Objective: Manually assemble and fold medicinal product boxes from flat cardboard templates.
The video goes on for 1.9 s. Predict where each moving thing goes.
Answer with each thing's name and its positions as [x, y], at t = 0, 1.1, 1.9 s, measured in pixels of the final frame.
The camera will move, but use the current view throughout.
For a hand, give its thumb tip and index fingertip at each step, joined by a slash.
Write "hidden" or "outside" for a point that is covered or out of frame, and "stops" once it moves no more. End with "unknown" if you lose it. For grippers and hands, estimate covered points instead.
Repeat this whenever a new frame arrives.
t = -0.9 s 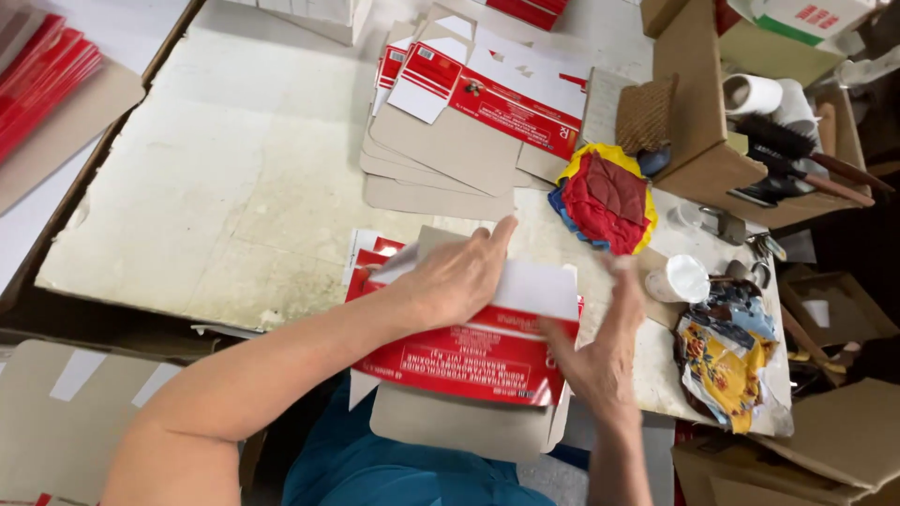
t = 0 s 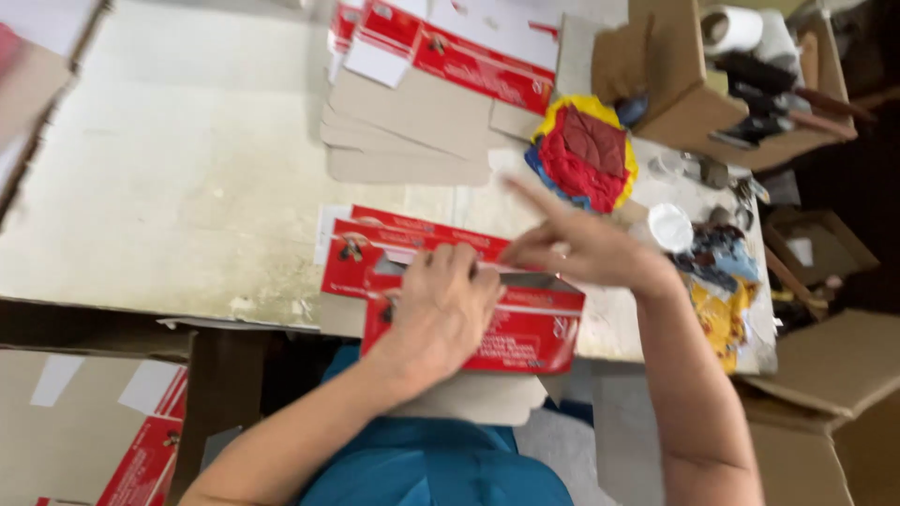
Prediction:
red and white cardboard box template: [475, 330] [447, 298] hidden
red and white cardboard box template: [447, 73] [464, 77] [471, 295]
left hand: [500, 295]/[486, 289] [471, 287]/[445, 223] [442, 242]/[434, 195]
right hand: [525, 258]/[514, 173] [452, 156]/[458, 76] [575, 258]/[626, 209]

